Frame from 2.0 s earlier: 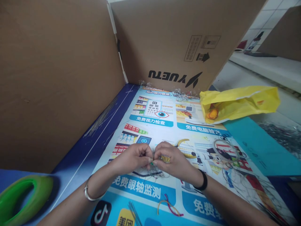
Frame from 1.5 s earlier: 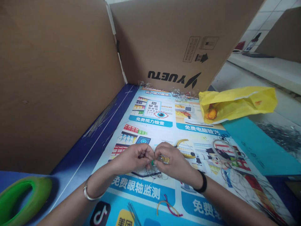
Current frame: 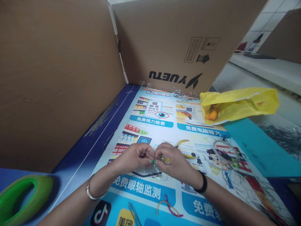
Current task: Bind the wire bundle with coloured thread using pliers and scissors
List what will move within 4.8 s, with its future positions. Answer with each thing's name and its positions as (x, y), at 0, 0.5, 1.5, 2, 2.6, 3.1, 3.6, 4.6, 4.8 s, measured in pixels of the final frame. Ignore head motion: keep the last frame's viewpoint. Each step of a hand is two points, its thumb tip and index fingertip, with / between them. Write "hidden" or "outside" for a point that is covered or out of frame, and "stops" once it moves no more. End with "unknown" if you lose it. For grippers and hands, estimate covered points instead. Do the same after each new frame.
silver wire bundle with green tie: (153, 168) (153, 168) (151, 168) (151, 164) (148, 163) (150, 167) (153, 162) (161, 136) (161, 143)
left hand: (152, 162)/(153, 160) (152, 161)/(153, 159) (149, 162)/(152, 159) (148, 157)/(149, 154) (146, 150)/(150, 153) (148, 160)/(148, 167) (147, 156)/(151, 159) (155, 127)/(158, 129) (157, 130)/(160, 133)
right hand: (158, 160)/(157, 161) (158, 159)/(157, 161) (157, 162)/(154, 165) (158, 162)/(157, 165) (156, 166)/(154, 169) (157, 162)/(155, 165) (161, 157)/(159, 159) (171, 149)/(168, 152) (172, 144)/(169, 146)

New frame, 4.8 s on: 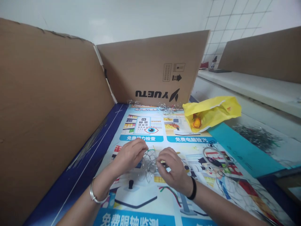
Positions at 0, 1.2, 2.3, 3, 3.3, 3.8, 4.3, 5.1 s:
silver wire bundle with green tie: (150, 162) (154, 162) (156, 163) (159, 159) (157, 158) (153, 157) stops
short red thread: (164, 188) (164, 188) (164, 188) (164, 188) (169, 195) (172, 196) (172, 203) (179, 177)
loose green thread: (175, 195) (175, 195) (175, 195) (175, 195) (175, 195) (166, 195) (168, 209) outside
left hand: (145, 149)/(148, 151) (150, 157)/(153, 159) (151, 156)/(155, 156) (152, 156)/(156, 157) (151, 155)/(156, 155) (146, 151)/(152, 151) (166, 208)/(171, 188) (163, 211)/(161, 215)
right hand: (160, 162)/(157, 164) (158, 160)/(157, 156) (161, 156)/(160, 158) (171, 162)/(169, 162) (175, 196)/(175, 196) (182, 200)/(177, 200) (172, 199)/(175, 204) (182, 177)/(181, 183)

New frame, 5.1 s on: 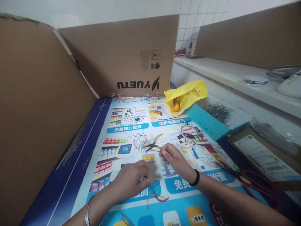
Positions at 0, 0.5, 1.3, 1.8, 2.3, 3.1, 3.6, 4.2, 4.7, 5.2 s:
short red thread: (158, 150) (153, 163) (152, 171) (147, 166) (140, 157) (144, 154) (146, 153) stops
loose green thread: (153, 190) (152, 189) (151, 189) (146, 182) stops
left hand: (149, 178)/(148, 181) (150, 167)/(151, 174) (149, 171)/(153, 175) (136, 153)/(136, 152) (136, 148)/(139, 148) (135, 150)/(137, 148) (137, 151)/(138, 148) (138, 152)/(145, 144) (139, 151)/(146, 145) (141, 149)/(145, 148)
right hand: (163, 151)/(163, 156) (159, 161)/(159, 164) (154, 169)/(150, 172) (153, 163)/(150, 164) (146, 157)/(141, 158) (150, 154)/(146, 156) (153, 155)/(149, 155) stops

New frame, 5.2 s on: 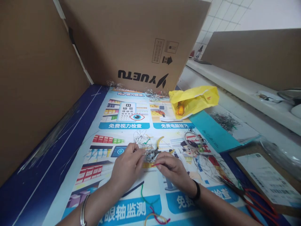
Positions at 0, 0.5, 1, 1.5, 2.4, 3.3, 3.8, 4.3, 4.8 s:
short red thread: (154, 165) (155, 165) (156, 166) (156, 169) (149, 163) (152, 159) (153, 157) (155, 159) (155, 161)
left hand: (142, 155)/(146, 153) (142, 156)/(145, 155) (141, 158)/(145, 159) (139, 156)/(142, 158) (139, 157)/(142, 158) (141, 161)/(147, 159) (135, 158)/(143, 154) (140, 160)/(146, 152) (142, 162)/(147, 152)
right hand: (157, 165)/(154, 167) (158, 166)/(154, 167) (158, 165)/(154, 166) (158, 168)/(155, 170) (152, 160)/(157, 164) (150, 160)/(155, 166) (155, 158)/(156, 161) (156, 161)/(157, 163) (156, 162)/(158, 163)

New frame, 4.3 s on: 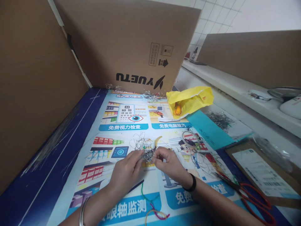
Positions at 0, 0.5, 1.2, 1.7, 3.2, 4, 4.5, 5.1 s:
left hand: (139, 159)/(145, 152) (141, 161)/(146, 151) (142, 161)/(148, 153) (143, 160)/(147, 156) (143, 163)/(152, 157) (144, 164)/(149, 152) stops
right hand: (155, 160)/(156, 162) (155, 161)/(157, 161) (154, 160)/(156, 159) (153, 157)/(156, 161) (155, 158)/(156, 155) (162, 164)/(160, 161) (162, 166)/(161, 168) (168, 161)/(161, 165)

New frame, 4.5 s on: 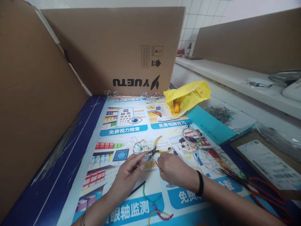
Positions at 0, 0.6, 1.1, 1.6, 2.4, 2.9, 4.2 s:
short red thread: (155, 161) (156, 157) (155, 158) (155, 155) (156, 153) (152, 167) (149, 161)
left hand: (143, 166)/(146, 153) (143, 166)/(147, 155) (143, 167)/(147, 155) (143, 167)/(146, 153) (144, 169)/(151, 156) (143, 169)/(144, 158) (139, 166)/(142, 162)
right hand: (163, 166)/(162, 168) (167, 161)/(161, 165) (167, 158)/(159, 164) (163, 155)/(159, 160) (166, 156)/(159, 157) (163, 171)/(157, 178) (157, 158)/(155, 162)

